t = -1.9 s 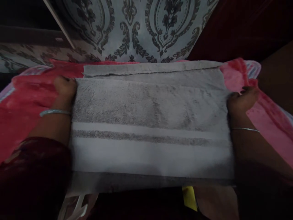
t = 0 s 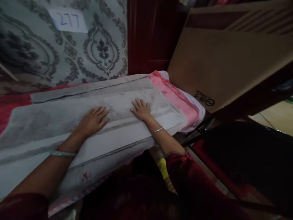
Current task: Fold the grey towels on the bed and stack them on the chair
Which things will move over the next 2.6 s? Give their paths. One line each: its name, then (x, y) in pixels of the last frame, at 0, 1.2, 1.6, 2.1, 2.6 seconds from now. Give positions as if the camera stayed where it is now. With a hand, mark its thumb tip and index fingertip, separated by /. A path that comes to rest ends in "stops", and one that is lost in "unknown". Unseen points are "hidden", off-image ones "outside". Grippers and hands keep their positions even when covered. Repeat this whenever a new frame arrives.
grey striped towel: (110, 125) (107, 120) (109, 118) (111, 119) (108, 120)
right hand: (131, 109)/(132, 102) (168, 100)/(166, 97) (168, 101)/(167, 99) (172, 108)/(170, 103) (168, 106)/(167, 102)

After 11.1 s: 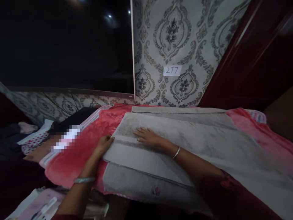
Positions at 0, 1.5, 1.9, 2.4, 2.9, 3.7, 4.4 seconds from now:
left hand: (116, 137)/(114, 138) (131, 150)/(125, 138) (130, 146)/(123, 137) (163, 169)/(170, 156) (159, 165)/(169, 155) (189, 176)/(207, 172) (188, 174)/(206, 171)
right hand: (136, 141)/(133, 133) (130, 119)/(127, 117) (138, 132)/(134, 126) (159, 139)/(153, 132) (160, 122)/(157, 117) (180, 137)/(173, 130) (188, 129)/(184, 122)

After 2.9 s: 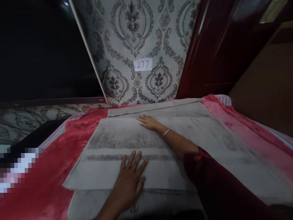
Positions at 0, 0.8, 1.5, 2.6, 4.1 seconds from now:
left hand: (139, 176)/(149, 161) (170, 181)/(186, 172) (169, 178)/(185, 172) (183, 121)/(184, 116) (224, 131)/(227, 125)
right hand: (140, 124)/(137, 119) (160, 138)/(153, 130) (166, 127)/(162, 120) (186, 165)/(177, 151) (223, 158)/(223, 144)

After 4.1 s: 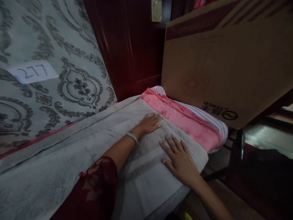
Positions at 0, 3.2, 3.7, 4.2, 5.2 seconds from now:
grey striped towel: (121, 174) (123, 160) (141, 151) (135, 153) (139, 150)
left hand: (160, 126)/(162, 119) outside outside unknown

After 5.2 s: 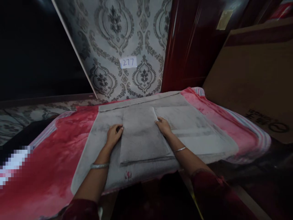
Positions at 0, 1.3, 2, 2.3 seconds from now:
left hand: (122, 128)/(122, 127) (127, 131)/(125, 130) (126, 130)/(124, 129) (129, 130)/(128, 124)
right hand: (155, 122)/(153, 119) (159, 124)/(158, 119) (160, 128)/(160, 119) (151, 140)/(148, 129)

